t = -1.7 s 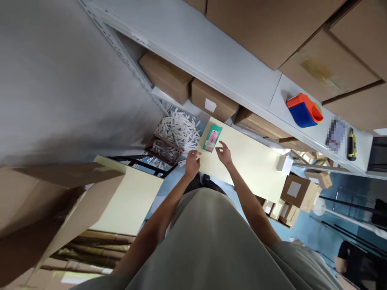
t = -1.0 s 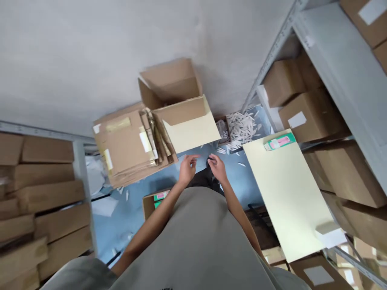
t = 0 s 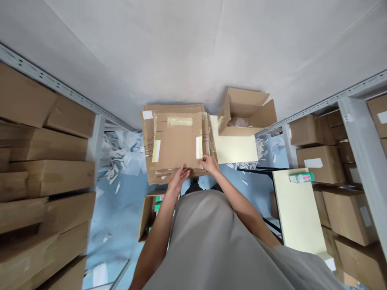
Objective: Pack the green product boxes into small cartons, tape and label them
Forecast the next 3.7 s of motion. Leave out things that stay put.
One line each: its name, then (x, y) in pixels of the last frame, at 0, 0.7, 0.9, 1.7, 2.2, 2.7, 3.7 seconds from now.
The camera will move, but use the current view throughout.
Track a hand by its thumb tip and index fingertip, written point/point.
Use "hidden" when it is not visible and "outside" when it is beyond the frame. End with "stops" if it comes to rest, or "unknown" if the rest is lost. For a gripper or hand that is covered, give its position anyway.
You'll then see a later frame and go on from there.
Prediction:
small brown carton: (178, 141) (260, 138) (291, 179) (321, 222) (328, 220) (324, 220) (338, 226)
left hand: (184, 165)/(184, 167) (249, 152)/(245, 147) (283, 176)/(278, 169) (316, 197)/(315, 196) (332, 204)/(321, 197) (322, 209)/(313, 198) (325, 210)/(336, 201)
right hand: (196, 158)/(203, 162) (288, 185)/(286, 182) (316, 214)/(318, 213) (333, 250)/(327, 244) (347, 246)/(331, 234) (342, 242)/(330, 234) (338, 239)/(341, 239)

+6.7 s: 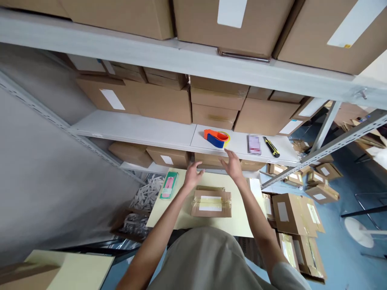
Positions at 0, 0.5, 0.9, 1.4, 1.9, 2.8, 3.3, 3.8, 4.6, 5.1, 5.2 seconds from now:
orange and blue tape dispenser: (216, 139) (217, 139) (214, 192) (210, 210) (213, 213) (222, 205) (223, 202) (230, 201) (250, 201) (245, 206) (245, 207)
left hand: (203, 170)/(203, 163) (202, 174)/(202, 167) (207, 206)/(207, 205) (203, 198)/(203, 195) (202, 201)/(200, 205) (186, 199)/(184, 203) (196, 197)/(192, 198) (206, 198)/(206, 190) (207, 199)/(206, 189) (201, 204)/(195, 198) (201, 204)/(197, 201)
right hand: (220, 158)/(221, 150) (211, 146)/(215, 140) (207, 200)/(207, 196) (208, 218)/(208, 210) (212, 216)/(218, 219) (217, 207)/(229, 210) (217, 205)/(229, 205) (225, 205)/(236, 207) (242, 203)/(245, 203) (241, 208)/(246, 209) (241, 208)/(246, 210)

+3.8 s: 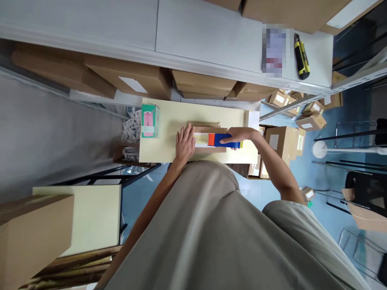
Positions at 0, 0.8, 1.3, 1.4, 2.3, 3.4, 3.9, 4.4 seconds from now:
small brown carton: (209, 138) (208, 137) (205, 139) (205, 139) (209, 143) (205, 134) (202, 133) (203, 136)
orange and blue tape dispenser: (224, 140) (244, 136) (237, 140) (237, 141) hidden (220, 37) stops
left hand: (195, 137)/(194, 126) (197, 137)/(194, 126) (190, 142)/(182, 135) (190, 142)/(185, 138) (219, 79)/(218, 41) (187, 142)/(186, 138) (180, 139)/(179, 129) unknown
right hand: (218, 147)/(230, 146) (235, 139)/(238, 138) (232, 143)/(237, 143) (233, 143)/(237, 144) unknown

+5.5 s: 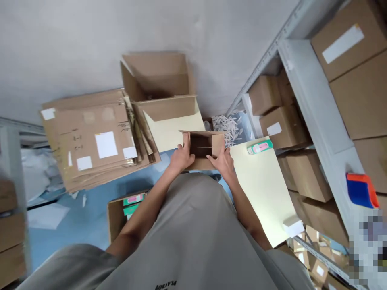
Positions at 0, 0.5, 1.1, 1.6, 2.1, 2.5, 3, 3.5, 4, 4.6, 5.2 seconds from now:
small brown carton: (203, 149) (171, 133) (163, 121) (163, 121) (163, 121) (163, 121) (163, 121) (163, 121) (163, 123) (217, 150) (274, 181)
clear plastic wrap: hidden hidden (167, 96) (167, 96) (158, 102) (145, 68) (148, 95) (165, 111) (170, 119) (230, 156) (292, 197)
left hand: (192, 155)/(186, 135) (159, 143)/(151, 121) (143, 125)/(119, 109) (143, 116)/(141, 107) (143, 116)/(144, 110) (144, 112)/(144, 109) (146, 107)/(144, 109) (145, 107)/(143, 109) (141, 132)/(133, 127) (197, 141)/(197, 136) (262, 165)/(262, 161)
right hand: (209, 155)/(224, 138) (185, 135)/(195, 121) (187, 112)/(192, 113) (165, 106)/(159, 98) (164, 106)/(165, 108) (164, 79)/(164, 79) (166, 111)/(165, 114) (172, 121)/(177, 121) (191, 126)/(192, 130) (232, 167)/(232, 171) (282, 203)/(280, 206)

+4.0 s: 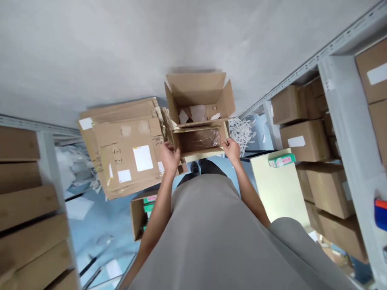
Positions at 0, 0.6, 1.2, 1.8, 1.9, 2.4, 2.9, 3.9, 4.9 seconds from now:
small brown carton: (200, 140) (249, 168) (297, 197) (295, 197) (295, 197) (295, 197) (295, 197) (295, 197) (299, 197)
green product box: (282, 160) (282, 160) (282, 160) (283, 158) (283, 157) (279, 157) (295, 161) (295, 198) (295, 194)
clear plastic wrap: (210, 139) (266, 178) (316, 216) (313, 211) (312, 210) (310, 207) (309, 205) hidden hidden
left hand: (179, 148)/(170, 142) (232, 159)/(230, 153) (286, 181)/(286, 176) (278, 169)/(278, 156) (275, 168)/(276, 156) (272, 164)/(272, 157) (288, 170)/(288, 159) (291, 191)/(301, 191) (289, 179)/(288, 180)
right hand: (224, 142)/(224, 145) (262, 184)/(262, 188) (304, 218)/(301, 220) (298, 208)/(299, 206) (297, 207)/(295, 205) unknown

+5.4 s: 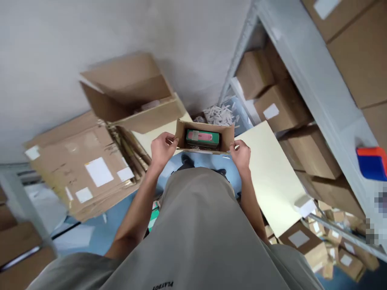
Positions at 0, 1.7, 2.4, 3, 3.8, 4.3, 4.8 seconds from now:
small brown carton: (204, 138) (146, 129) (146, 129) (146, 129) (146, 129) (149, 133) (186, 138)
green product box: (203, 139) (128, 118) (128, 118) (128, 118) (128, 118) (140, 128) (182, 137)
white padding strip: hidden (141, 108) (142, 128) (142, 128) (142, 128) (143, 142) hidden
small white padding scrap: hidden (107, 78) (107, 78) (154, 109) (110, 108) (129, 128) hidden
left hand: (177, 139)/(176, 140) (131, 130)/(112, 116) (130, 129)/(114, 117) (132, 129)/(116, 120) (125, 122)/(110, 117) (130, 146)/(125, 146) (162, 140)/(161, 140)
right hand: (232, 144)/(231, 147) (144, 103)/(145, 107) (142, 110)/(143, 110) (169, 112)/(171, 114) (149, 133)/(145, 121) (177, 129)/(180, 128) (213, 147)/(212, 149)

